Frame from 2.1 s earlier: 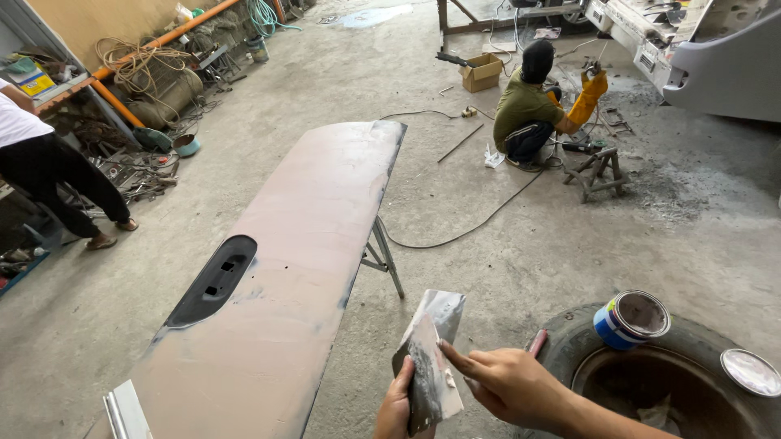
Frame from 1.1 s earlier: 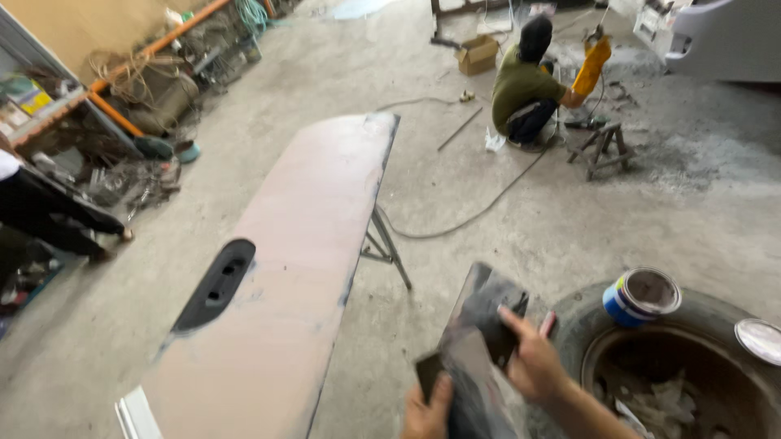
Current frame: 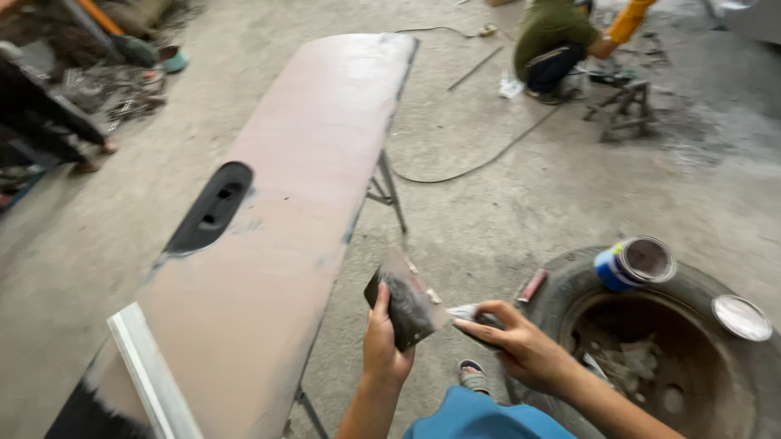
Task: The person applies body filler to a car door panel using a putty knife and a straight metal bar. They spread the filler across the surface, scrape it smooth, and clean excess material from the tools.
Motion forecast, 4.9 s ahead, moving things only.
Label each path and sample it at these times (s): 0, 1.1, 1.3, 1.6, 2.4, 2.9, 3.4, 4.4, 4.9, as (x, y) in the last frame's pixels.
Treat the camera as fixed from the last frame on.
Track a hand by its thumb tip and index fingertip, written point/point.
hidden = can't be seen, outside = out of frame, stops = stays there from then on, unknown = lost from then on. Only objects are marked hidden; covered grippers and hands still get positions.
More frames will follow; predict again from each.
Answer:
steel filler scraper with pink smears: (405, 300) (386, 296) (384, 292) (394, 288) (400, 321) (387, 308) (350, 312) (362, 309) (386, 290)
steel filler scraper with grey smears: (476, 324) (436, 329) (438, 341) (447, 333) (417, 328) (413, 305) (406, 289) (390, 306) (416, 290)
left hand: (382, 289)/(403, 280) (385, 299)/(398, 313) (386, 293)/(401, 305) (397, 289)/(413, 301) (408, 315)/(411, 326) (381, 306)/(394, 320) (339, 306)/(362, 324) (357, 305)/(373, 310) (389, 289)/(395, 296)
right hand: (484, 344)/(459, 313) (439, 337)/(421, 313) (445, 341)/(424, 315) (453, 334)/(435, 308) (428, 310)/(408, 287) (428, 316)/(404, 299) (422, 305)/(396, 291) (410, 322)/(380, 306) (426, 300)/(408, 284)

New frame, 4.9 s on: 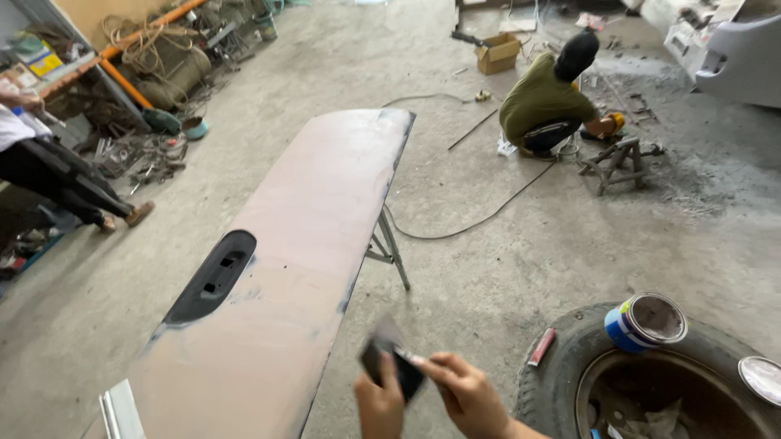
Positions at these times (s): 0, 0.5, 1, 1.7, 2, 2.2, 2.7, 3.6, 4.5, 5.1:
steel filler scraper with pink smears: (390, 360) (453, 398) (419, 378) (407, 371) (347, 412) (276, 438) outside outside (374, 301) (472, 324)
steel filler scraper with grey smears: (421, 363) (451, 332) (483, 364) (477, 370) (431, 258) (387, 239) (335, 238) (312, 231) (469, 228) (520, 276)
left hand: (393, 359)/(399, 366) (439, 378)/(449, 380) (404, 364)/(412, 357) (386, 363)/(397, 359) (326, 401)/(336, 392) (250, 432)/(273, 414) outside outside (353, 307)/(367, 309) (453, 307)/(469, 306)
right hand: (431, 374)/(413, 357) (445, 314)/(446, 310) (500, 376)/(475, 370) (457, 341)/(456, 358) (425, 238)/(425, 250) (369, 224)/(368, 220) (312, 233)/(321, 232) (293, 242)/(292, 239) (479, 228)/(457, 225) (515, 254)/(510, 251)

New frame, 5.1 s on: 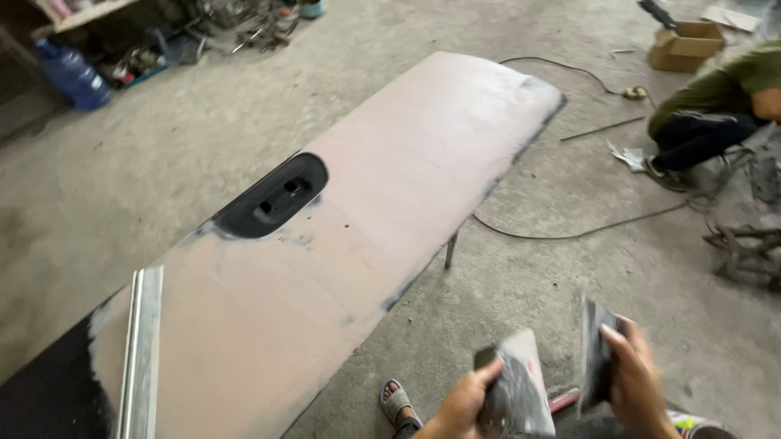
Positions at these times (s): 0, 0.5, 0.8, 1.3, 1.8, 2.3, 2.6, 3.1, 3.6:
steel filler scraper with pink smears: (515, 384) (471, 368) (427, 333) (411, 257) (432, 204) (492, 143) (500, 135) (492, 149) (493, 150)
steel filler scraper with grey smears: (597, 356) (556, 394) (588, 367) (581, 225) (594, 118) (591, 77) (587, 85) (562, 83) (524, 84)
left hand: (503, 355)/(520, 360) (454, 349)/(463, 347) (422, 323)/(425, 325) (435, 242)/(440, 245) (444, 180)/(438, 183) (492, 128)/(466, 139) (499, 119)/(472, 132) (493, 134)/(462, 151) (493, 136)/(464, 153)
right hand: (606, 332)/(598, 320) (557, 377)/(557, 364) (592, 354)/(585, 354) (580, 235)/(571, 217) (586, 131)/(571, 112) (590, 93)/(570, 79) (587, 97)/(564, 86) (568, 89)/(551, 80) (528, 90)/(514, 78)

